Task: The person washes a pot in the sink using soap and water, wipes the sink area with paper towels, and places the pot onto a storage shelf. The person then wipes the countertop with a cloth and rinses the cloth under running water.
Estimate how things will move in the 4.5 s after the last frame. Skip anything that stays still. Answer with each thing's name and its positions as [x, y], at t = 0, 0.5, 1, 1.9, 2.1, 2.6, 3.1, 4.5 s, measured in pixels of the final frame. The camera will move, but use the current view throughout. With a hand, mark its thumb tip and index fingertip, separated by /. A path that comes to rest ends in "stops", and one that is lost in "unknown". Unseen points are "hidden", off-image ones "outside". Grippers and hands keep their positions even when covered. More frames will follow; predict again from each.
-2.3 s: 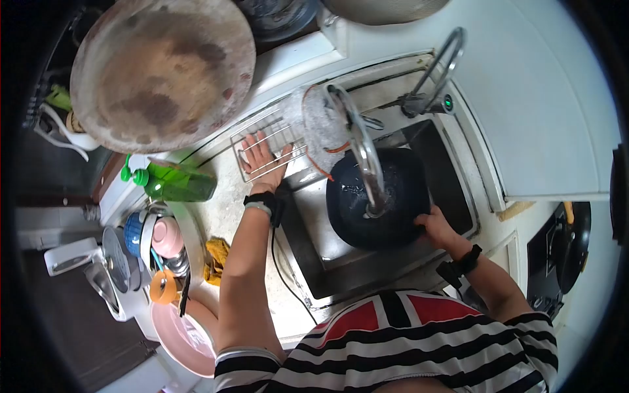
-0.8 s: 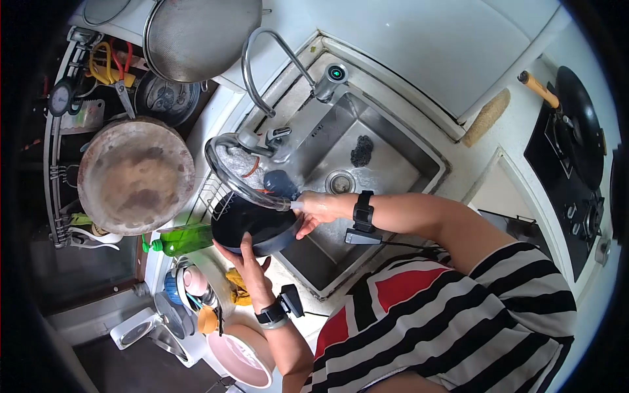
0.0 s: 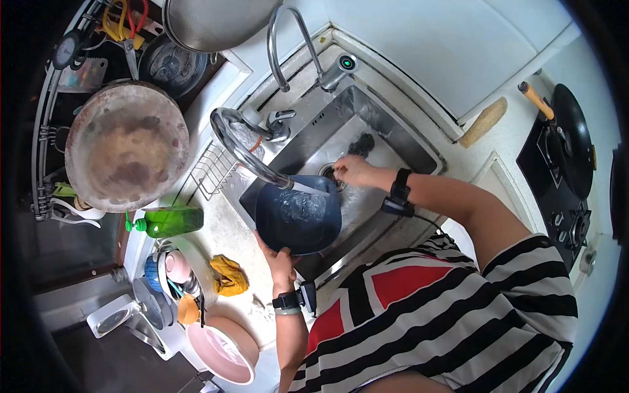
dark blue pot: [298, 215] [324, 215] [329, 200] [324, 196] stops
steel wool scrubber: [362, 145] [359, 144] [365, 134] [380, 104] [368, 93] [377, 100] [366, 91] [384, 88]
left hand: [290, 253]/[262, 232] [306, 236]/[285, 223] [313, 227]/[299, 224] [310, 221]/[297, 223] [309, 221]/[295, 223] [307, 219]/[294, 221] stops
right hand: [335, 175]/[335, 170] [366, 166]/[353, 155] [375, 138]/[368, 129] [389, 112]/[384, 107] [373, 97]/[367, 91] [382, 105]/[376, 100] [374, 97]/[371, 95] [391, 94]/[389, 91]

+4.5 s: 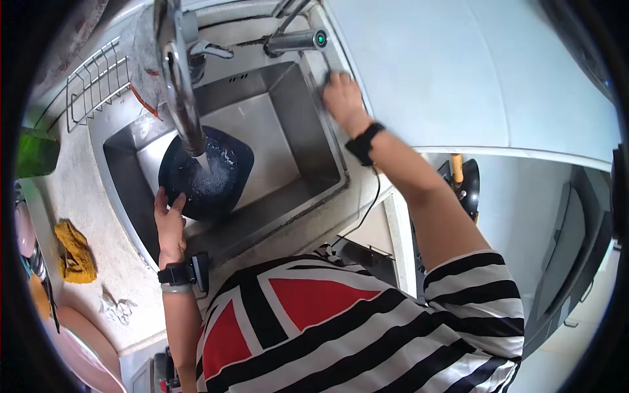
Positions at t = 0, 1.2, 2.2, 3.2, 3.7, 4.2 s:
steel wool scrubber: [328, 84] [331, 65] [314, 21] [311, 31] [300, 31] [295, 15]
left hand: [182, 195]/[164, 190] [193, 218]/[187, 207] [184, 224]/[179, 212] [180, 201]/[176, 199] [183, 215]/[175, 202] [176, 209]/[172, 199]
right hand: [332, 93]/[331, 89] [337, 71]/[338, 62] [311, 44]/[312, 28] [309, 52]/[309, 44] [298, 50]/[300, 42] [294, 35]/[292, 19]

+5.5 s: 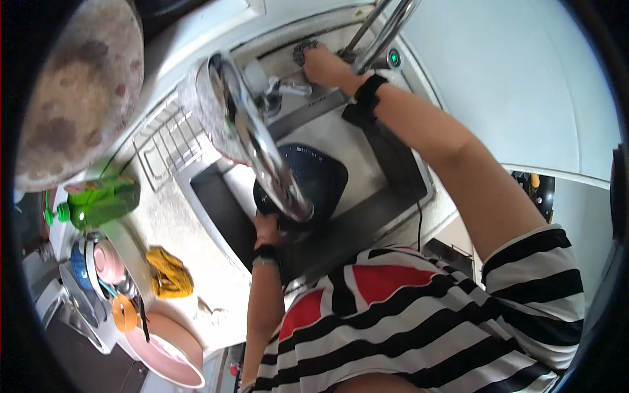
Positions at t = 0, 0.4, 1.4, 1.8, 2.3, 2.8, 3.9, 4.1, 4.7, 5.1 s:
dark blue pot: [302, 187] [301, 184] [303, 185] [304, 184] [299, 200] [249, 240] [206, 226] [215, 234] [268, 241] [277, 231]
steel wool scrubber: [305, 51] [298, 57] [291, 61] [323, 137] [310, 99] [346, 160] [339, 162] [346, 110] [297, 113] [385, 87]
left hand: [276, 217]/[272, 206] [285, 215]/[280, 207] [293, 229]/[289, 216] [286, 222]/[276, 207] [287, 245]/[272, 232] [244, 292]/[245, 287] [204, 282]/[207, 269] [221, 290]/[212, 274] [266, 297]/[246, 282] [270, 281]/[252, 264]
right hand: [310, 73]/[311, 71] [303, 74]/[301, 67] [303, 82]/[290, 66] [334, 125]/[320, 118] [325, 105]/[294, 84] [349, 150]/[338, 138] [336, 159]/[337, 143] [344, 122]/[353, 98] [315, 125]/[297, 118] [396, 96]/[385, 80]

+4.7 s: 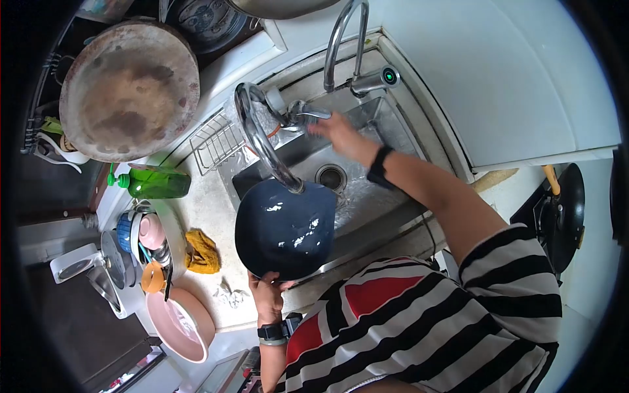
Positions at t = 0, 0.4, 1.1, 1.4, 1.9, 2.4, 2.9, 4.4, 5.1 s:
dark blue pot: [285, 228] [294, 221] [335, 203] [318, 211] [314, 192] [310, 191] [304, 194] [368, 164] [357, 192]
steel wool scrubber: [316, 128] [385, 101] [344, 137] [360, 154] [318, 198] [322, 190] [295, 195] [223, 140] [223, 140]
left hand: [275, 274]/[261, 260] [282, 263]/[270, 247] [311, 228]/[297, 215] [294, 241]/[278, 225] [297, 230]/[276, 215] [291, 229]/[271, 212] [287, 237]/[266, 219] [255, 239]/[249, 225] [295, 306]/[260, 282]
right hand: [331, 137]/[316, 132] [396, 109]/[385, 97] [357, 145]/[336, 141] [358, 154]/[346, 145] [324, 213]/[315, 200] [327, 188]/[315, 181] [293, 210]/[284, 206] [388, 202]/[374, 202] [389, 230]/[376, 234]

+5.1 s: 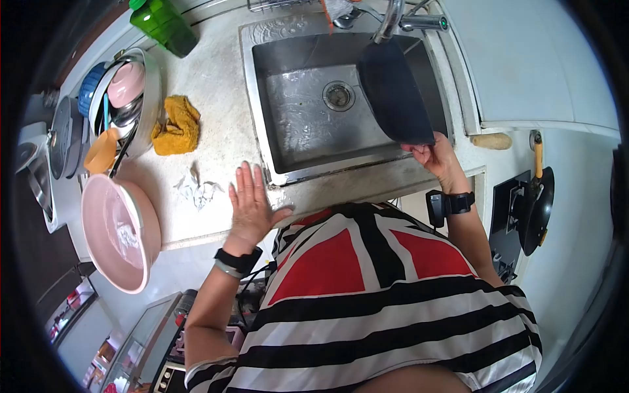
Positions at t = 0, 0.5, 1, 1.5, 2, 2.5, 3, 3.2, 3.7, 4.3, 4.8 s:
dark blue pot: [395, 93] [383, 102] [346, 112] [334, 107] stops
crumpled white paper towel: [197, 189] [197, 189] [197, 189] [197, 189] [197, 181] [283, 112] [205, 122] [206, 129] hidden hidden hidden
left hand: [289, 208]/[255, 165] [335, 184]/[318, 144] [309, 135]/[295, 120] [291, 142]/[280, 133] [207, 184]/[190, 179] [275, 98]/[283, 107] [217, 119]/[209, 120] [217, 126]/[200, 117] [255, 27]/[240, 15] [326, 27]/[317, 20] [302, 22]/[300, 24]
right hand: [422, 134]/[407, 136] [418, 136]/[416, 129] [377, 115]/[376, 110] [384, 21]/[376, 20] [386, 12]/[377, 11] [351, 64]/[343, 66] [350, 79]/[344, 74] [363, 75]/[359, 65] [379, 3]/outside [369, 14]/outside [374, 16]/[372, 9]

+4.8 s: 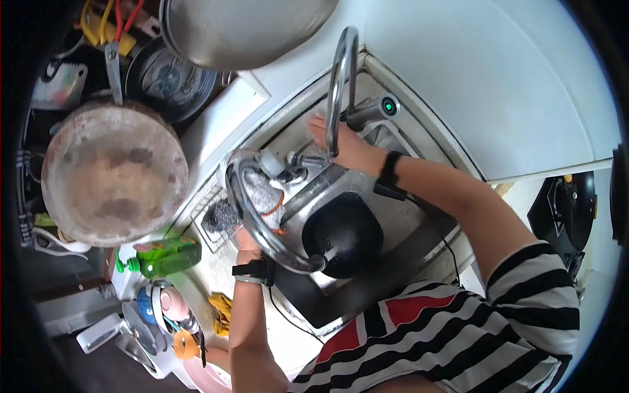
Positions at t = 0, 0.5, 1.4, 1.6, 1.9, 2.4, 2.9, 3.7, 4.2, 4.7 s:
crumpled white paper towel: hidden hidden [255, 319] [255, 319] [255, 316] [286, 283] [345, 230] [343, 223] [338, 219] [317, 239]
left hand: [260, 210]/[261, 208] [282, 184]/[274, 179] [289, 320]/[260, 311] [296, 328]/[268, 325] [271, 334]/[252, 334] [259, 303]/[275, 303] [346, 256]/[337, 244] [320, 241]/[329, 235] [326, 230]/[333, 235] [296, 255]/[312, 260]
right hand: [316, 151]/[310, 139] [306, 147]/[295, 131] [364, 218]/[358, 199] [328, 247]/[325, 246] [323, 249]/[319, 246] [329, 256]/[324, 250] [344, 236]/[339, 229] [351, 236]/[348, 222] [339, 225]/[335, 202] [331, 198]/[314, 166]

